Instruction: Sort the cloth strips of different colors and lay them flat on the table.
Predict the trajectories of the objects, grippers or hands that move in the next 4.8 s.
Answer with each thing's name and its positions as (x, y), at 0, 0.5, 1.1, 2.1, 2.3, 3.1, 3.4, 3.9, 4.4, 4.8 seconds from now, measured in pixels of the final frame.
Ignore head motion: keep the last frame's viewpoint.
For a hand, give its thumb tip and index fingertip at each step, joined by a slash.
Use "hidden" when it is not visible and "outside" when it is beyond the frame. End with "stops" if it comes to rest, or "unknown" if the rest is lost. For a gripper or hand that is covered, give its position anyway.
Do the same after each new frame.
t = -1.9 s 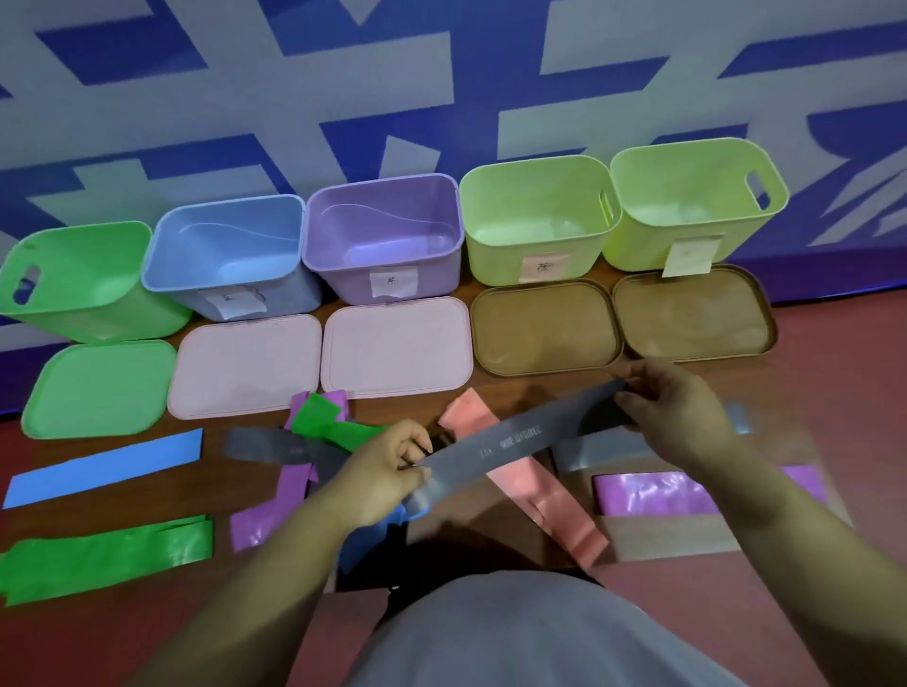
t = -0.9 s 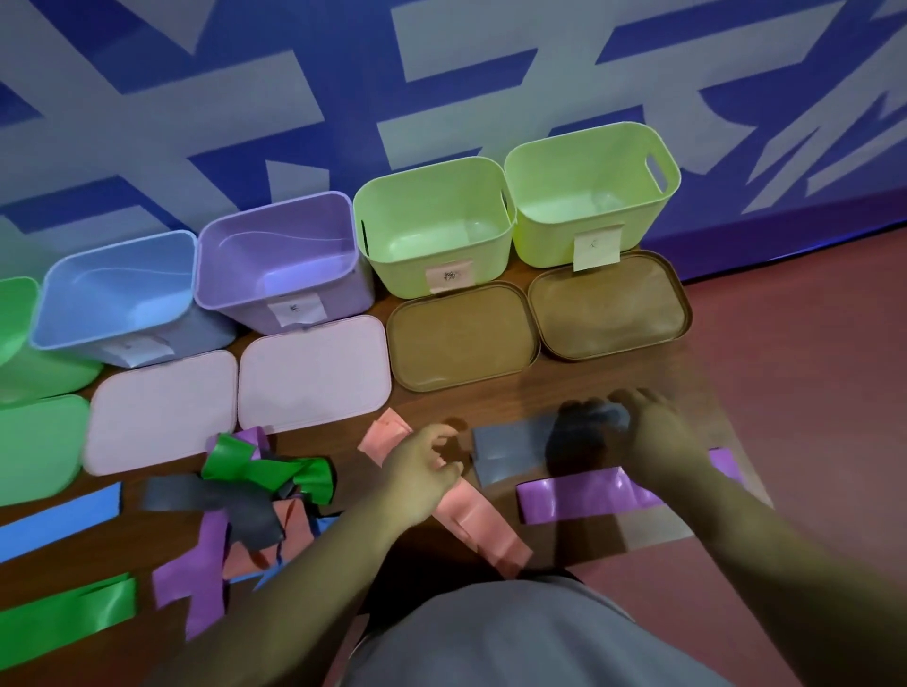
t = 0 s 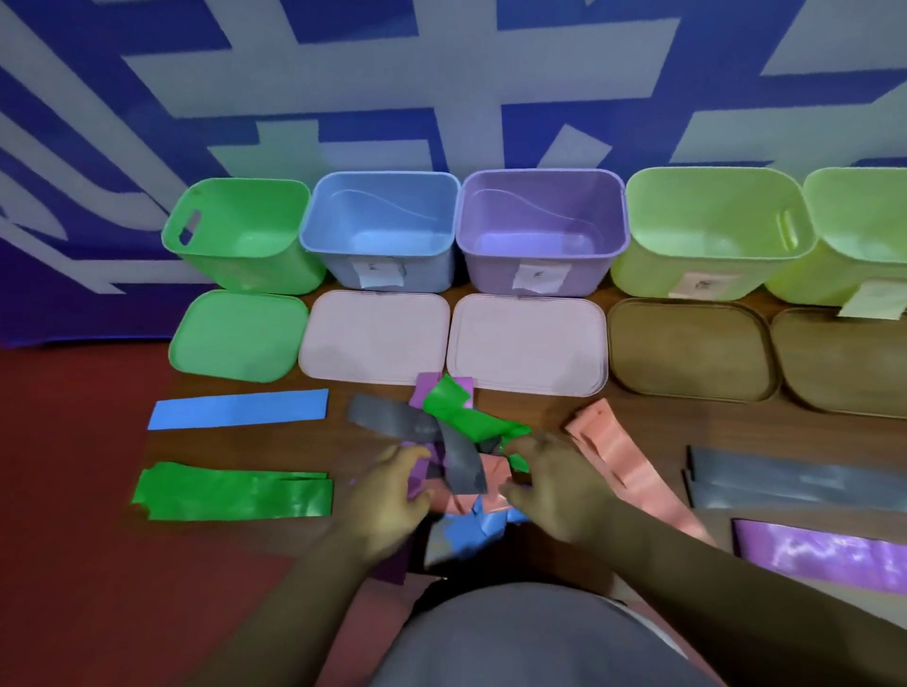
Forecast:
grey strip: (425, 429) (415, 427) (483, 454) (678, 483) (725, 485) (806, 483) stops
salmon pink strip: (475, 490) (475, 490) (475, 490) (475, 490) (475, 490) (475, 490) (475, 490) (478, 480) (477, 482) (533, 454)
left hand: (427, 493)/(430, 453) (385, 459)/(386, 409) (445, 467)/(452, 429) (616, 481)/(641, 476) (681, 473)/(689, 473) (644, 472)/(637, 440) (545, 475)/(537, 439) (462, 507)/(461, 467) (443, 497)/(440, 497) (463, 448)/(456, 447)
right hand: (505, 486)/(504, 452) (457, 460)/(458, 427) (519, 468)/(501, 445) (791, 474)/(767, 466) (851, 479)/(826, 466) (772, 477)/(748, 441) (642, 468)/(630, 439) (507, 486)/(507, 466) (504, 487)/(501, 463) (594, 470)/(589, 449)

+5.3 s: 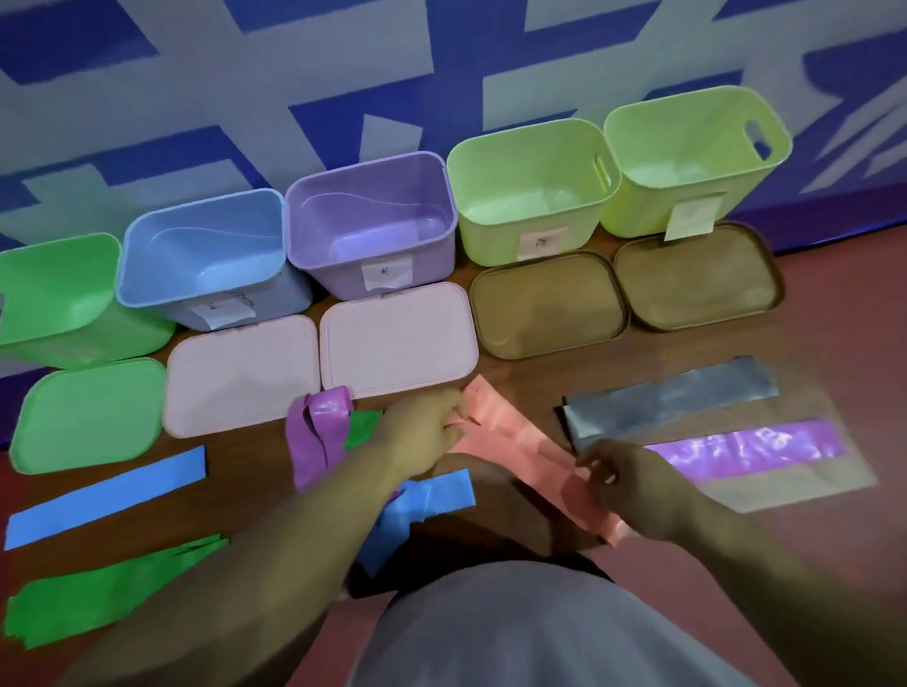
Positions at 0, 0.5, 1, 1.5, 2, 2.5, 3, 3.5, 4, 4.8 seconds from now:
salmon pink strip: (524, 456) (518, 439) stops
green strip: (363, 428) (363, 428) (363, 428) (386, 433) (378, 443) (335, 466) (254, 527) (111, 592) stops
left hand: (463, 429)/(463, 417) (470, 456)/(466, 413) (355, 494)/(344, 453) (362, 439)/(373, 400) (332, 426)/(350, 402) (262, 468)/(266, 446) (153, 567)/(150, 547) outside/(0, 597) (90, 589)/(93, 548) (323, 514)/(329, 469)
right hand: (600, 492)/(582, 476) (586, 476)/(579, 464) (443, 471)/(444, 450) (394, 449)/(412, 426) (420, 456)/(420, 429) (391, 464)/(387, 454) (329, 498)/(317, 496) (185, 565)/(168, 566) (213, 561)/(220, 545) (425, 510)/(432, 478)

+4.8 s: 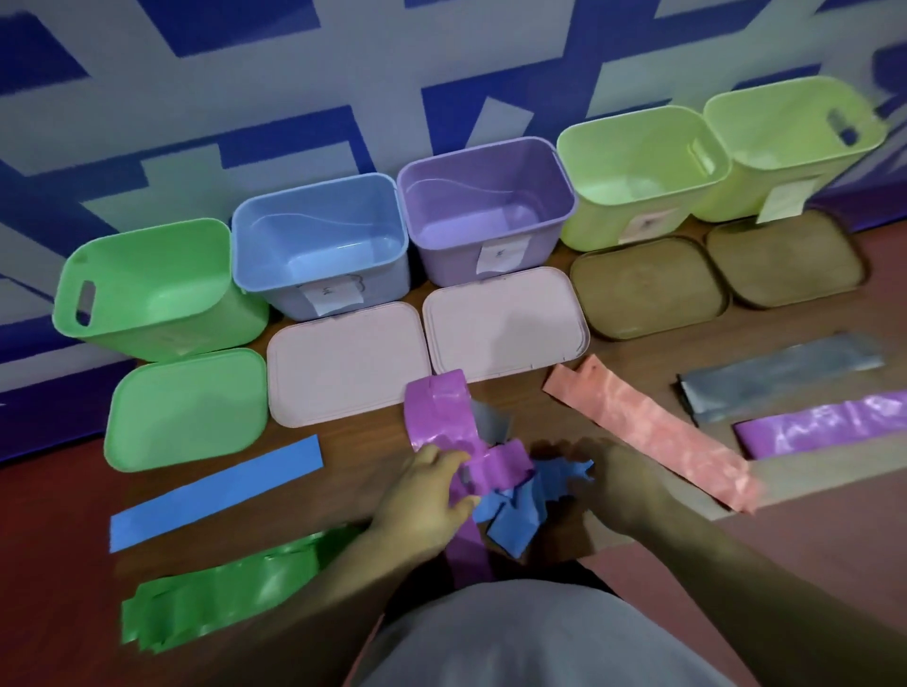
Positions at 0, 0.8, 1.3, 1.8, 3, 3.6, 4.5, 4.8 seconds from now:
blue strip: (536, 493) (562, 476) (592, 458) (608, 407) (332, 480) (260, 478) (226, 488) (226, 488)
purple strip: hidden hidden hidden hidden (493, 493) (493, 493) (518, 444) (550, 436)
left hand: (476, 493)/(469, 449) (560, 489)/(557, 447) (571, 455)/(589, 435) (596, 438)/(607, 398) (236, 530)/(245, 518) (193, 496)/(204, 460) (405, 467)/(405, 427) (472, 460)/(472, 417)
right hand: (573, 485)/(570, 455) (604, 476)/(595, 462) (638, 427)/(627, 409) (650, 388)/(629, 368) (394, 439)/(388, 431) (322, 470)/(322, 443) (526, 460)/(515, 443) (568, 469)/(552, 438)

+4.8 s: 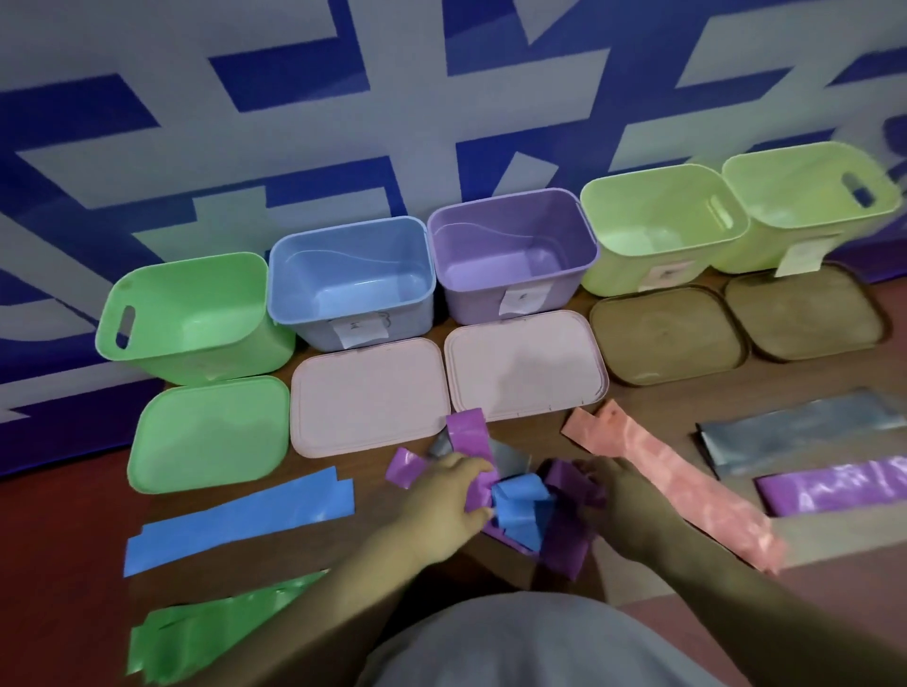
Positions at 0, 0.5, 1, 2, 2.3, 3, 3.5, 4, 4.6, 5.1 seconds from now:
purple strip: (572, 484) (586, 497) (600, 503) (555, 508) (588, 494) (812, 493) (811, 483) (840, 478) stops
left hand: (491, 503)/(492, 458) (578, 508)/(577, 460) (588, 495)/(588, 479) (460, 464)/(459, 443) (497, 474)/(497, 451) (791, 514)/(802, 489) (857, 506)/(806, 461) (752, 524)/(705, 489) (505, 539)/(472, 498) (475, 512)/(476, 472)
right hand: (588, 518)/(571, 484) (605, 518)/(595, 477) (631, 512)/(633, 475) (621, 548)/(595, 507) (664, 512)/(643, 476) outside outside/(891, 437) (838, 476)/(798, 442) (596, 530)/(582, 520) (568, 548)/(573, 522)

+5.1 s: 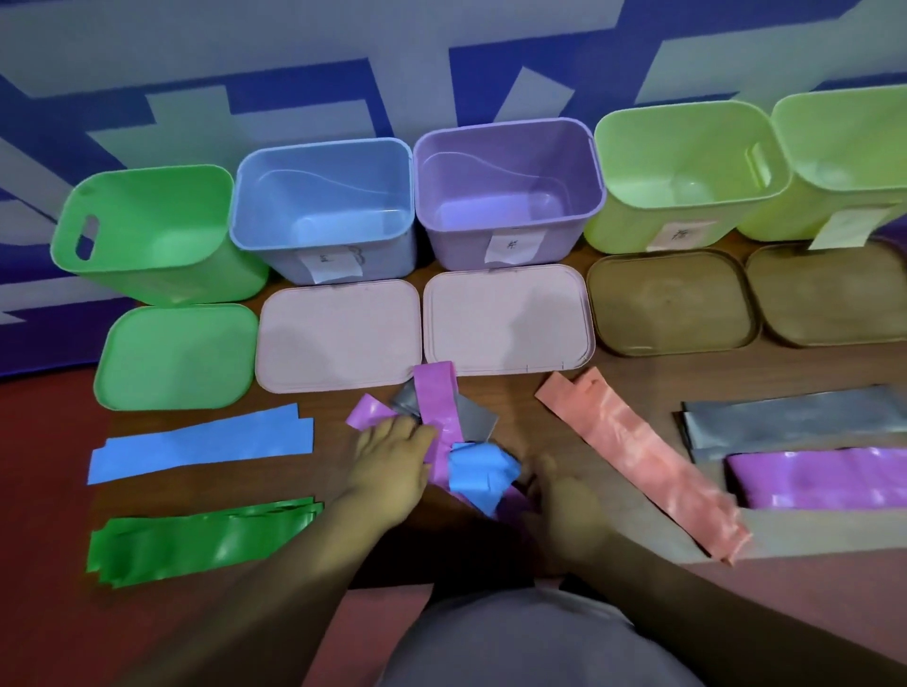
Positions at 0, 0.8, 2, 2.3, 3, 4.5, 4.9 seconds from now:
purple strip: (442, 467) (494, 481) (753, 502) (720, 443) (811, 473) (829, 475) (829, 475)
blue strip: (483, 473) (494, 445) (761, 466) (752, 396) (704, 451) (664, 443) (604, 468)
left hand: (428, 467)/(436, 427) (430, 489)/(436, 480) (763, 518)/(767, 508) (717, 466)/(732, 458) (789, 477)/(803, 462) (592, 453)/(610, 442) (516, 482)/(536, 471)
right hand: (514, 514)/(526, 488) (576, 456)/(574, 434) outside (881, 402)/(868, 388) outside (735, 430)/(726, 401) (664, 445)/(660, 419)

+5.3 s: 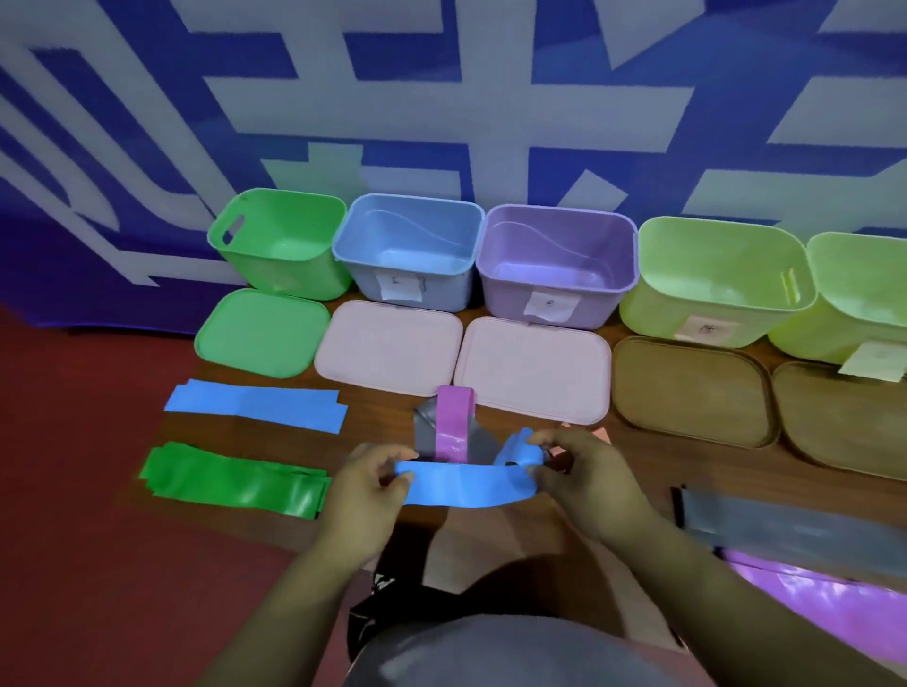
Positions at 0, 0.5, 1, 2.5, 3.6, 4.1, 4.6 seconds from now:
blue strip: (475, 482) (330, 439) (277, 412) stops
purple strip: (453, 422) (453, 422) (453, 422) (441, 416) (587, 460) (800, 597) (852, 611)
left hand: (407, 476)/(418, 458) (248, 427)/(252, 411) (219, 414)/(227, 393) (421, 395)/(422, 393) (495, 462)/(532, 449) (703, 565)/(750, 565) (781, 592)/(802, 556)
right hand: (534, 473)/(528, 450) (362, 427)/(355, 408) (315, 423)/(325, 411) (461, 435)/(459, 421) (681, 431)/(679, 428) outside outside

